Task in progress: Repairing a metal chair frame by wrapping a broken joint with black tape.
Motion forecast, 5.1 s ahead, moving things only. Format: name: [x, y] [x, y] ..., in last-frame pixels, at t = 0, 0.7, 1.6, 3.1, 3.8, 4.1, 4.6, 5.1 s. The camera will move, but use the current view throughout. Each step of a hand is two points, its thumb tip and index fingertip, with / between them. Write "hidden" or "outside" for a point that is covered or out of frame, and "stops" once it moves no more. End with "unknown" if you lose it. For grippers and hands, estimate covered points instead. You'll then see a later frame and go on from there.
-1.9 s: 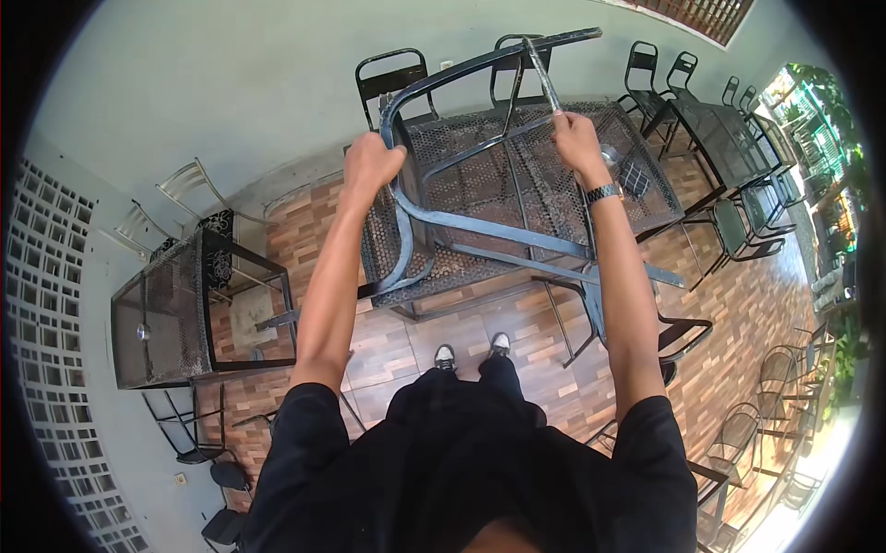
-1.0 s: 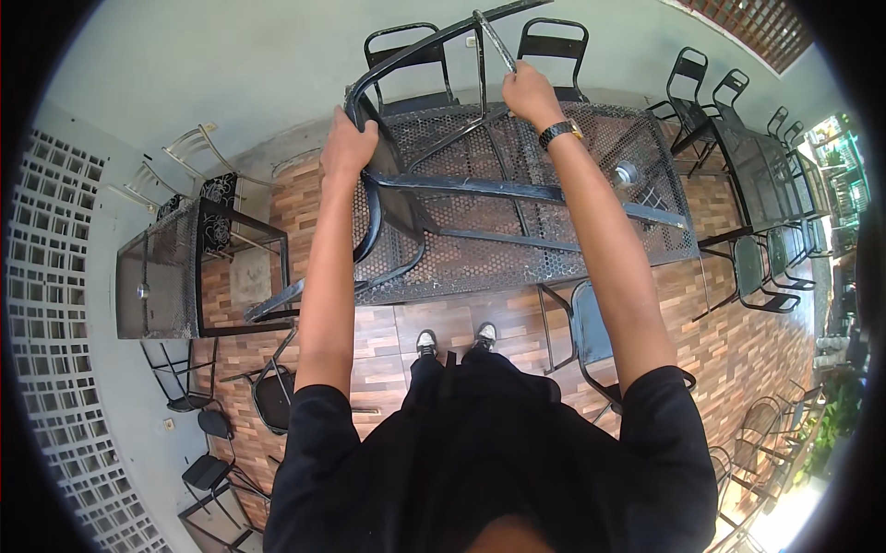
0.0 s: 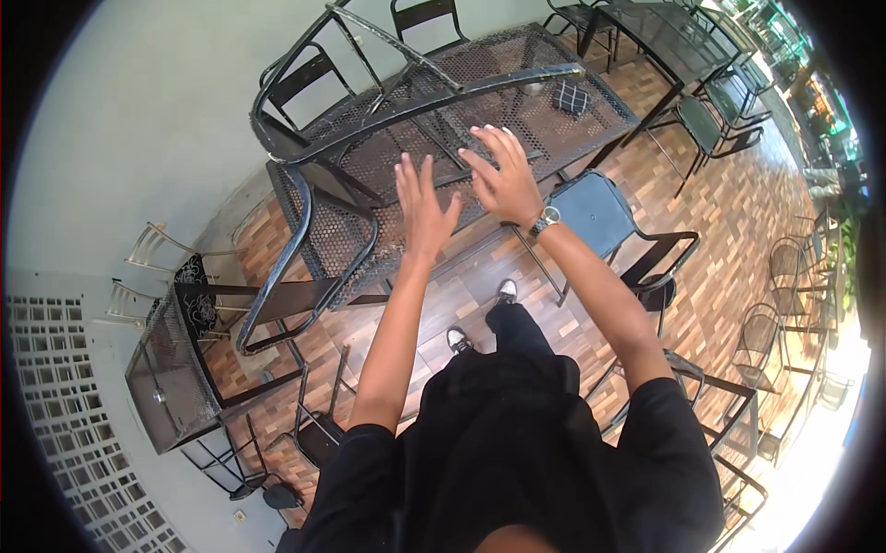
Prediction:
black checkered cloth: [570, 98] [571, 97] [553, 115] [519, 80] [518, 80] [513, 78] [508, 80] [522, 81]
left hand: [458, 194]/[426, 156] [535, 148]/[524, 122] [510, 158]/[502, 146] [455, 82]/[433, 58] [443, 81]/[431, 64] [450, 81]/[437, 64] [461, 81]/[444, 64] [474, 86]/[455, 64]
right hand: [477, 174]/[463, 150] [565, 118]/[562, 102] [553, 111]/[553, 103] [503, 92]/[506, 70] [503, 90]/[511, 69] [490, 101]/[495, 77] [484, 88]/[488, 75] [504, 91]/[507, 73]

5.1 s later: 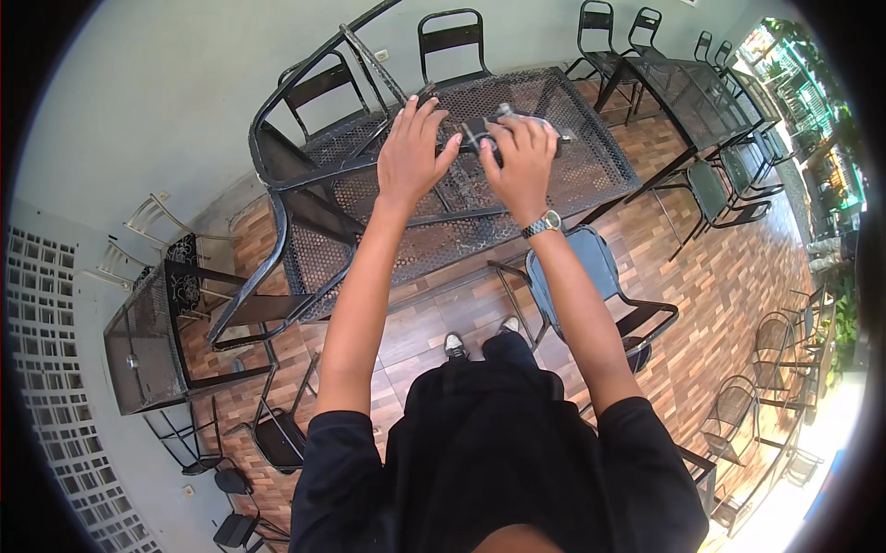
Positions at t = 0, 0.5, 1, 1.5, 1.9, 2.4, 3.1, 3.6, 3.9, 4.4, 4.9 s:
black checkered cloth: [507, 135] [528, 130] [522, 140] [512, 145] [540, 140] [515, 143] [528, 142] [501, 136] [507, 138] [495, 139] [470, 136]
left hand: [456, 136]/[442, 110] [459, 139]/[452, 124] [462, 149]/[453, 129] [460, 152]/[452, 131] [453, 153]/[446, 135] [452, 157]/[448, 136] [470, 166]/[451, 132] [479, 165]/[455, 128] [443, 133]/[435, 108] [445, 137]/[437, 125] [440, 132]/[441, 123]
right hand: [485, 144]/[492, 125] [512, 147]/[516, 122] [510, 141]/[515, 118] [505, 149]/[503, 123] [544, 150]/[531, 123] [512, 145]/[505, 124] [530, 148]/[513, 123] [503, 149]/[495, 123] [507, 150]/[502, 124] [494, 151]/[485, 123] [472, 156]/[476, 127]

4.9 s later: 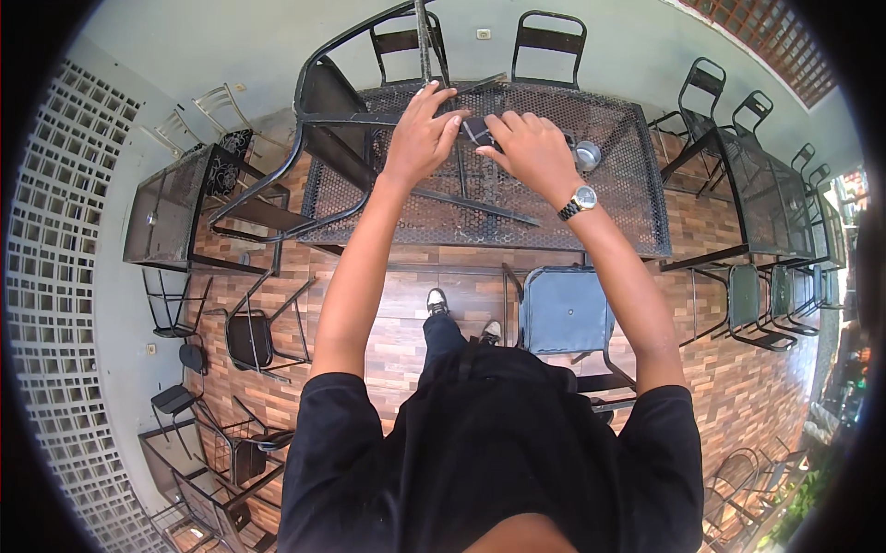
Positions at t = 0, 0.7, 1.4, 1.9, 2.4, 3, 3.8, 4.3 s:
black metal chair: [363, 130] [366, 131] [360, 135] [345, 126] stops
black checkered cloth: [487, 131] [498, 141] [509, 136] [514, 139] [472, 133] [476, 133] [494, 137] [537, 133]
right hand: [481, 151]/[496, 124] [483, 145]/[505, 130] [497, 123]/[520, 135] [502, 131]/[522, 133] [462, 128]/[476, 119] [474, 142]/[481, 117] [486, 145]/[492, 122] [516, 123]/[527, 124]

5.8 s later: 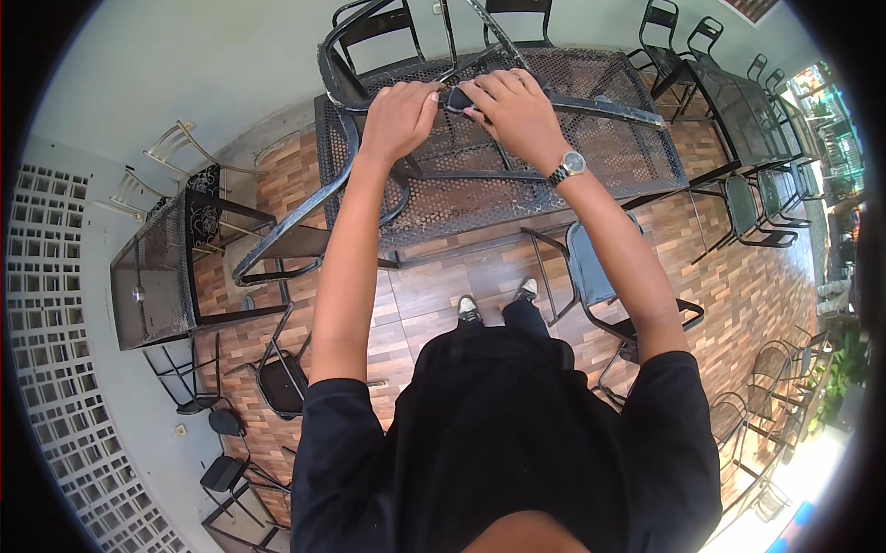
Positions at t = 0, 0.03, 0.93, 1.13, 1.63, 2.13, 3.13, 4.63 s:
black checkered cloth: [465, 100] [466, 100] [452, 96] [442, 95] [491, 100] [456, 103] [454, 99] [442, 103]
left hand: [437, 99]/[440, 87] [436, 99]/[440, 87] [414, 106]/[415, 92] [401, 107]/[397, 96] [404, 108]/[412, 96] [419, 129]/[417, 92] [419, 141]/[414, 91] [394, 122]/[393, 93]
right hand: [465, 111]/[463, 86] [465, 110]/[464, 85] [451, 104]/[460, 88] [438, 96]/[450, 87] [482, 109]/[488, 87] [453, 116]/[450, 91] [450, 105]/[455, 88] [446, 115]/[436, 92]

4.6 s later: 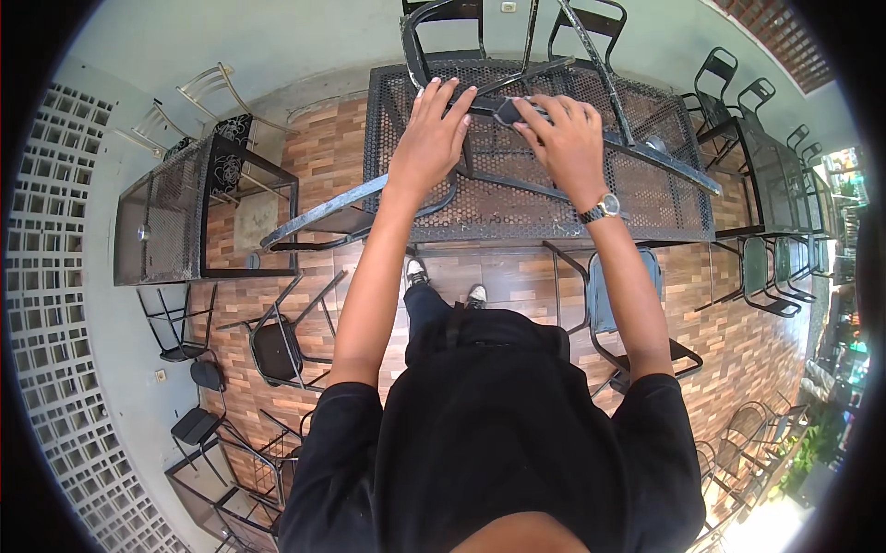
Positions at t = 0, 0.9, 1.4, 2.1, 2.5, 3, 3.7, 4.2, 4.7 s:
black checkered cloth: [521, 112] [554, 119] [495, 101] [474, 98] [473, 104] [450, 94] [498, 120] [531, 128] [450, 107]
left hand: [468, 118]/[473, 88] [463, 116]/[470, 89] [464, 117]/[466, 87] [445, 112]/[444, 82] [443, 112]/[450, 85] [423, 100]/[439, 77] [470, 116]/[488, 91] [507, 121]/[522, 102] [432, 101]/[445, 83]
right hand: [521, 125]/[518, 100] [544, 136]/[548, 108] [486, 114]/[493, 92] [470, 116]/[453, 92] [471, 120]/[488, 83] [438, 109]/[460, 85] [479, 128]/[494, 99] [512, 136]/[528, 108] [441, 115]/[453, 88]

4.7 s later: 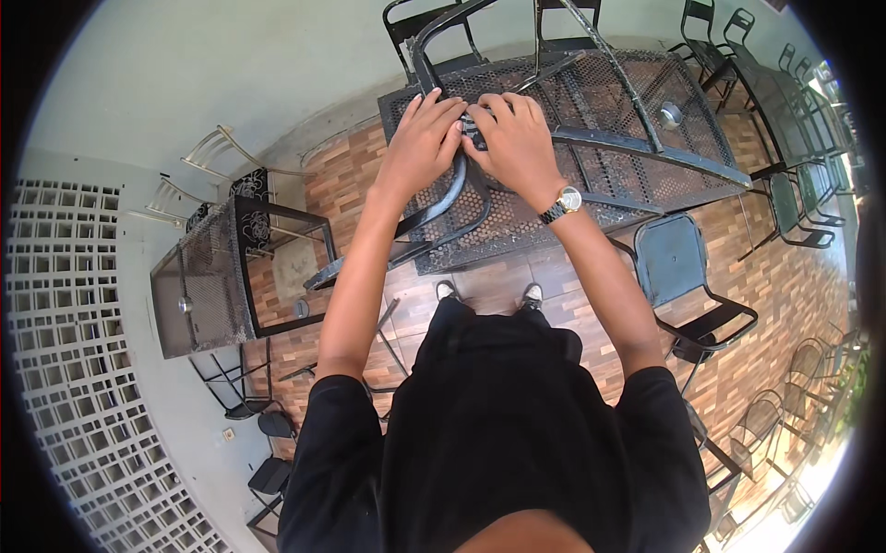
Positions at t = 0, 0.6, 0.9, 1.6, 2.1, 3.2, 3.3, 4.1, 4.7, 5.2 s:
black metal chair: [496, 141] [484, 139] [481, 143] [469, 140] [473, 136] [457, 114] stops
black checkered cloth: [476, 127] [531, 130] [502, 135] [498, 125] [500, 124] [483, 125] [486, 118] [473, 105] [477, 108] [481, 125]
left hand: [456, 125]/[464, 103] [499, 144]/[514, 111] [477, 137]/[491, 109] [476, 129]/[492, 100] [464, 115]/[492, 92] [465, 93]/[483, 89] [463, 87]/[482, 81] [465, 82]/[479, 78] [466, 82]/[484, 67] [463, 83]/[482, 70]
right hand: [469, 137]/[474, 107] [520, 142]/[522, 111] [491, 130]/[503, 111] [483, 125]/[508, 107] [486, 125]/[508, 104] [471, 123]/[502, 114] [469, 109]/[509, 110] [457, 102]/[488, 95] [460, 104]/[491, 94] [464, 123]/[494, 109]

